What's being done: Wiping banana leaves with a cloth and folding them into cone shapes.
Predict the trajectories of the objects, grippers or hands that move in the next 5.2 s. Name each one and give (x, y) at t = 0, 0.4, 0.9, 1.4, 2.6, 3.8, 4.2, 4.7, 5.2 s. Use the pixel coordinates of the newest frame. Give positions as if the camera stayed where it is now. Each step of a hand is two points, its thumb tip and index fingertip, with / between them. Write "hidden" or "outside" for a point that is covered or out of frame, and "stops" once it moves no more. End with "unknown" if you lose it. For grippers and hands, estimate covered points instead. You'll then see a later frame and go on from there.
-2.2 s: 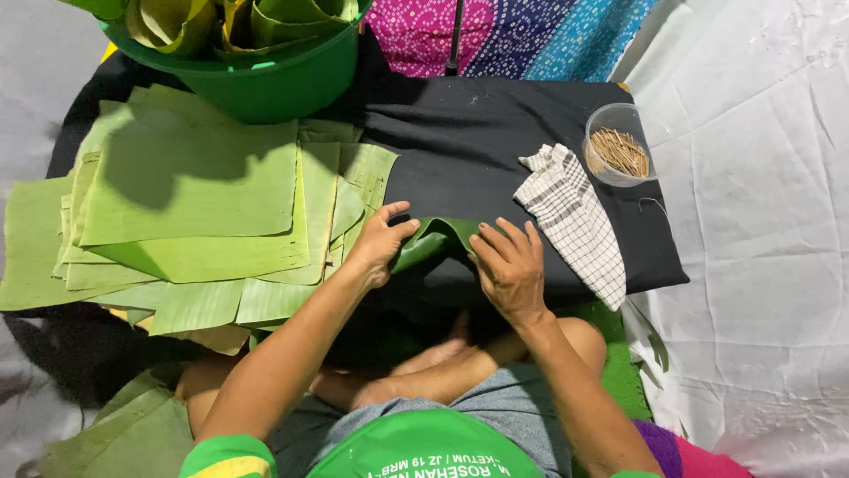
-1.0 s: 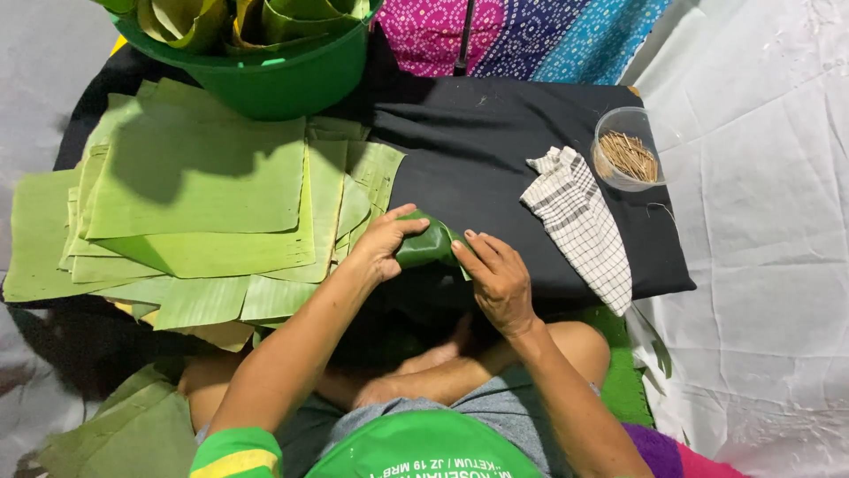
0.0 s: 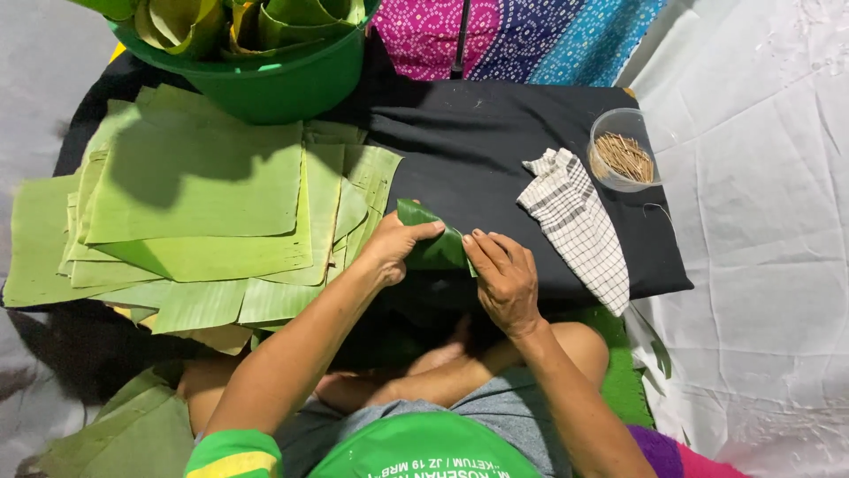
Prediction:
banana leaf rolled into a cone: (434, 239) (435, 238) (432, 239) (458, 206) (442, 217) (451, 233) (478, 228) stops
left hand: (444, 223)/(428, 209) (441, 220)/(431, 212) (440, 222)/(428, 211) (436, 216)/(382, 178) (432, 223)/(386, 172) (474, 264)/(460, 246) (493, 254)/(474, 238) (498, 252)/(481, 239) (496, 252)/(480, 248)
right hand: (477, 254)/(462, 236) (484, 253)/(463, 234) (462, 264)/(456, 239) (471, 254)/(485, 216) (480, 267)/(481, 254) (497, 276)/(482, 270) (526, 266)/(527, 252) (596, 181)/(595, 172) (605, 166)/(608, 167)

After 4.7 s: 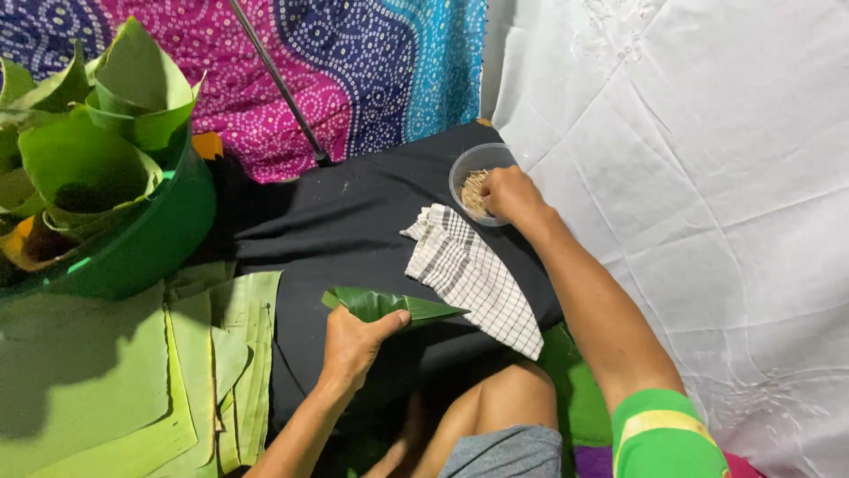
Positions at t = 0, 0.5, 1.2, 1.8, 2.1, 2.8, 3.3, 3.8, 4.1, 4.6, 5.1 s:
banana leaf rolled into a cone: (385, 305) (382, 308) (367, 304) (316, 358) (306, 372) (298, 377) (290, 381) (296, 389) stops
wooden toothpick: hidden hidden hidden (350, 358) (328, 375) hidden hidden (330, 385) (330, 387) (339, 384) (342, 385)
left hand: (406, 319)/(387, 312) (403, 322)/(386, 323) (387, 314)/(368, 309) (338, 360)/(318, 360) (335, 371)/(313, 373) (328, 376)/(308, 375) (337, 377)/(316, 378) (337, 378)/(294, 379) (328, 389)/(302, 389) (344, 388)/(307, 384) (335, 384)/(314, 380)
right hand: (488, 203)/(484, 194) (488, 189)/(490, 189) (475, 201)/(472, 189) (363, 365)/(355, 361) (343, 381)/(328, 379) (359, 339)/(341, 331) (340, 371)/(326, 376) (346, 381)/(332, 382) (347, 384)/(333, 386) (347, 384)/(346, 375) (348, 390)/(351, 378)

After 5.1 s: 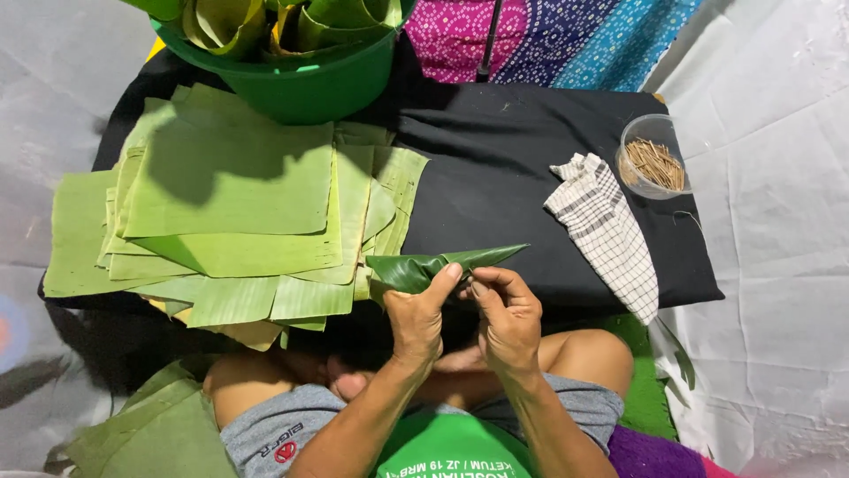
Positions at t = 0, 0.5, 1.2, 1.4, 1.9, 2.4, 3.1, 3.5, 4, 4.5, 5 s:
banana leaf rolled into a cone: (432, 268) (434, 272) (438, 258) (454, 251) (462, 223) (465, 225) (492, 294) (492, 297) (484, 302) (477, 267) (474, 273)
left hand: (466, 273)/(445, 264) (464, 278)/(452, 278) (466, 286)/(457, 273) (458, 253)/(448, 223) (503, 254)/(485, 226) (497, 266)/(452, 213) (471, 275)/(476, 250) (464, 276)/(480, 249) (462, 301)/(482, 266) (460, 304)/(462, 246) (467, 299)/(467, 246)
right hand: (471, 284)/(477, 275) (477, 281)/(499, 288) (482, 286)/(491, 252) (494, 282)/(492, 260) (491, 277)/(505, 251) (496, 275)/(506, 251) (493, 313)/(506, 253) (515, 290)/(513, 268) (516, 282)/(518, 255) (491, 303)/(503, 265) (465, 299)/(486, 245)

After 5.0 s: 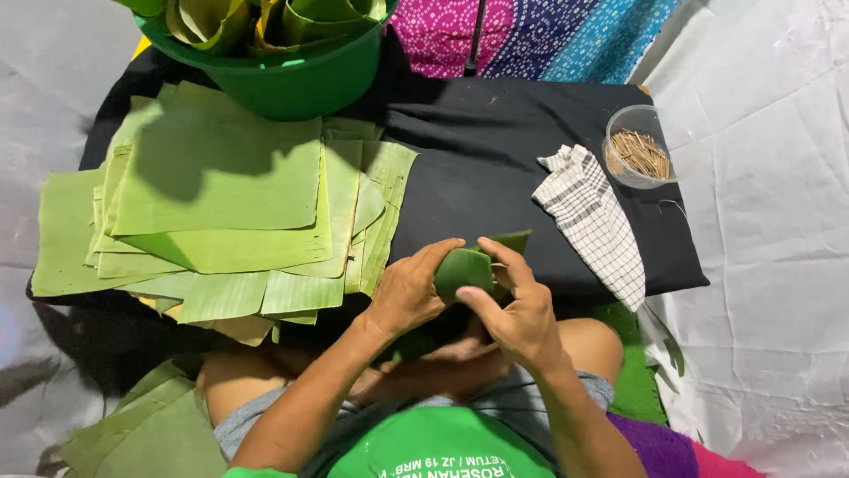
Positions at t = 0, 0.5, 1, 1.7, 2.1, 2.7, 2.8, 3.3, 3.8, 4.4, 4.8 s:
banana leaf rolled into a cone: (468, 270) (447, 223) (488, 245) (479, 303) (460, 318) (436, 298) (440, 294) (466, 264) (467, 244) outside outside
left hand: (462, 296)/(461, 243) (429, 234)/(457, 219) (461, 288)/(459, 235) (453, 294)/(462, 266) (441, 302)/(453, 297) (443, 303)/(433, 262) (443, 298)/(435, 261) (449, 293)/(445, 260) (416, 300)/(416, 253) (242, 34)/outside outside
right hand: (459, 295)/(479, 241) (466, 294)/(486, 248) (466, 288)/(486, 251) (468, 323)/(487, 265) (470, 318)/(480, 298) (473, 298)/(476, 277) (478, 296)/(477, 274) (474, 293)/(478, 269) (465, 292)/(469, 253) (255, 42)/outside outside

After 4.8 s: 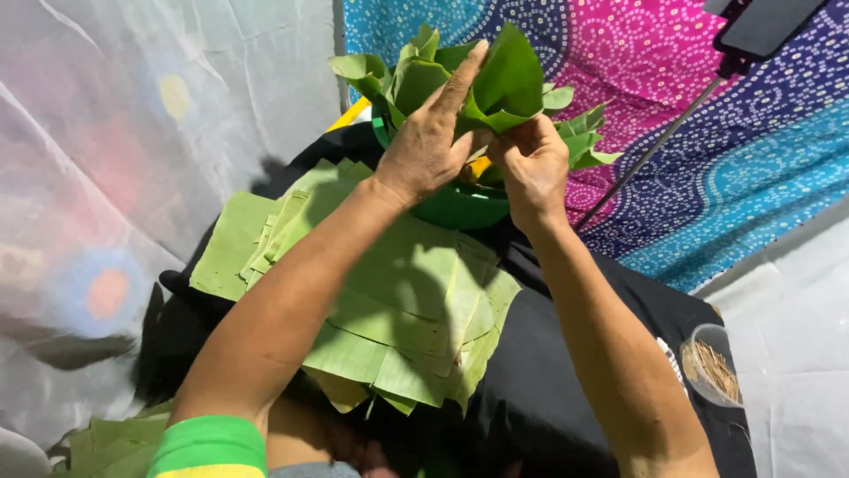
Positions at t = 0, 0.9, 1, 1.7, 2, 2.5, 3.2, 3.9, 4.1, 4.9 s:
banana leaf rolled into a cone: (504, 90) (542, 156) stops
flat banana leaf sheet: (378, 266) (378, 266) (378, 266) (378, 266) (378, 266) (382, 243) (391, 236) (443, 284) (512, 321) (644, 383)
white checkered cloth: (671, 364) (671, 364) (671, 364) (671, 364) (671, 364) (671, 364) (671, 364) (671, 364) (671, 364) (710, 390)
left hand: (484, 135)/(479, 52) (363, 228)/(341, 216) (363, 231)/(335, 212) (342, 224)/(318, 199) (345, 219)/(318, 208) (305, 216)/(302, 196) (334, 226)/(314, 196) (345, 249)/(330, 207) (417, 286)/(417, 243) (493, 354)/(506, 320)
right hand: (495, 141)/(499, 113) (440, 285)/(450, 264) (441, 284)/(453, 264) (448, 269)/(464, 252) (441, 273)/(456, 257) (444, 268)/(456, 252) (455, 270)/(455, 259) (500, 310)/(505, 299) (555, 350)/(560, 340) (716, 397)/(722, 394)

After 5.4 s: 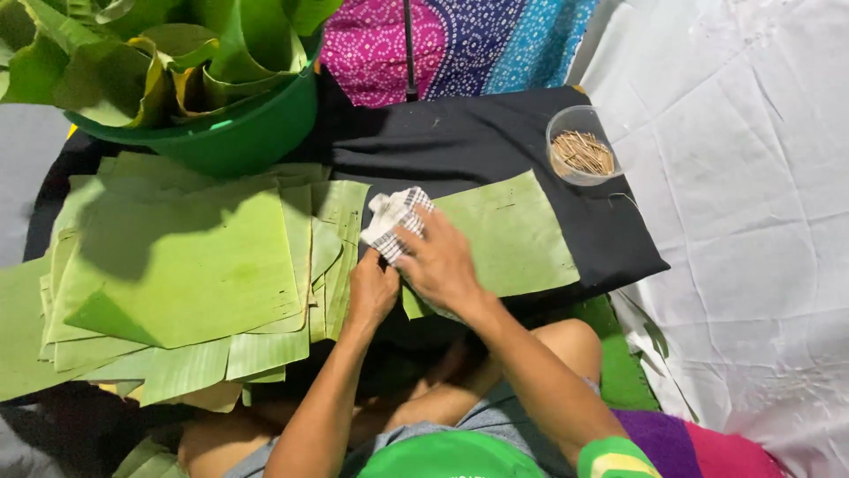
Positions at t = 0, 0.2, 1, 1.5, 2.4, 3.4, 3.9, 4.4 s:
flat banana leaf sheet: (488, 242) (488, 242) (488, 242) (488, 242) (464, 248) (462, 229) (445, 240) (445, 240)
white checkered cloth: (402, 228) (435, 219) (401, 233) (509, 204) (546, 224) (398, 272) (482, 190) (414, 237)
left hand: (390, 270)/(390, 248) (396, 268)/(391, 239) (395, 269)/(386, 244) (395, 268)/(386, 241) (397, 257)/(368, 215) (414, 315)/(424, 325) (418, 310)/(430, 305) (417, 308)/(429, 304)
right hand: (395, 259)/(396, 230) (416, 251)/(419, 225) (417, 248)/(406, 239) (504, 219)/(499, 200) (565, 229)/(557, 214) (398, 292)/(388, 273) (470, 211)/(471, 188) (415, 265)/(405, 239)

